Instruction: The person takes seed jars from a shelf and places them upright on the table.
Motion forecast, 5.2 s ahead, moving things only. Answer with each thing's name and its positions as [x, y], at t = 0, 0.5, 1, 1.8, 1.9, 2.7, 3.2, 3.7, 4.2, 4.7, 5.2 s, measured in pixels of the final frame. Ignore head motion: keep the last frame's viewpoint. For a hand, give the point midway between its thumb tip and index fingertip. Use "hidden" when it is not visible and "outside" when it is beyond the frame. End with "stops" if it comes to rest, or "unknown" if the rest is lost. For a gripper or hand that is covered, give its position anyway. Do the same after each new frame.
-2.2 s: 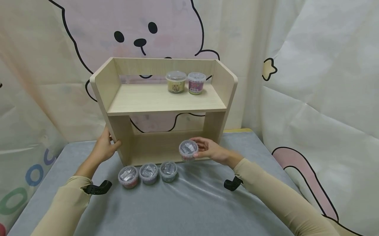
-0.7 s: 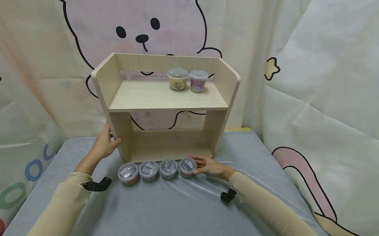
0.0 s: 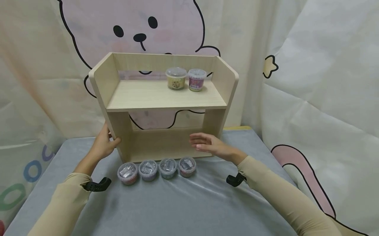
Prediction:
seed jar with yellow label: [176, 79] [176, 79] [176, 79] [176, 79] [176, 79] [173, 79] [171, 81] [170, 85] [177, 84] [180, 89] [189, 91]
right hand: [195, 142] [194, 124] [195, 103] [184, 75] [184, 74] [182, 70] [177, 73] [176, 76] [182, 75] [186, 80] [196, 82]

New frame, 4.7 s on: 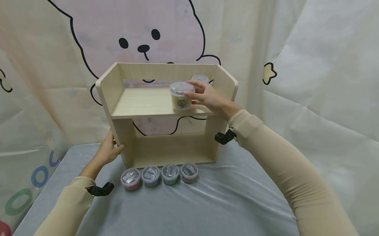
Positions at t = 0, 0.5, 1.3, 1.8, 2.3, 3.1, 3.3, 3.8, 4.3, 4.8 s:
seed jar with yellow label: [182, 96] [191, 98] [206, 115] [211, 124] [211, 137] [213, 150] [212, 154] [211, 163] [208, 168] [208, 171]
right hand: [187, 87] [197, 89] [213, 106] [219, 117] [218, 130] [221, 146] [220, 150] [219, 159] [215, 164] [215, 169]

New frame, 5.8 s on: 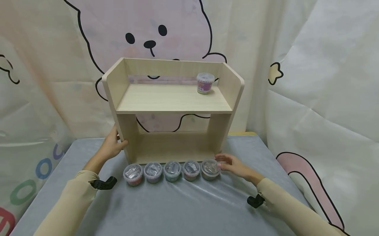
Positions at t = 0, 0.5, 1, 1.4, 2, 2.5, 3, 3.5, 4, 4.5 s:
right hand: [220, 161] [221, 150] [218, 137] [217, 122] [218, 97] [215, 82] [214, 75] [211, 76] stops

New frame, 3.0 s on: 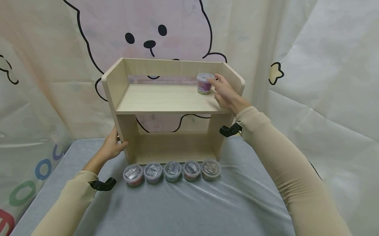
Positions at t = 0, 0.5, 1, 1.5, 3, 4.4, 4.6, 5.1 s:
seed jar with purple label: [205, 83] [205, 84] [204, 84] [205, 85] [214, 104] [230, 144] [230, 148] [231, 158]
right hand: [214, 75] [211, 76] [208, 78] [209, 77] [220, 97] [236, 141] [237, 146] [238, 157]

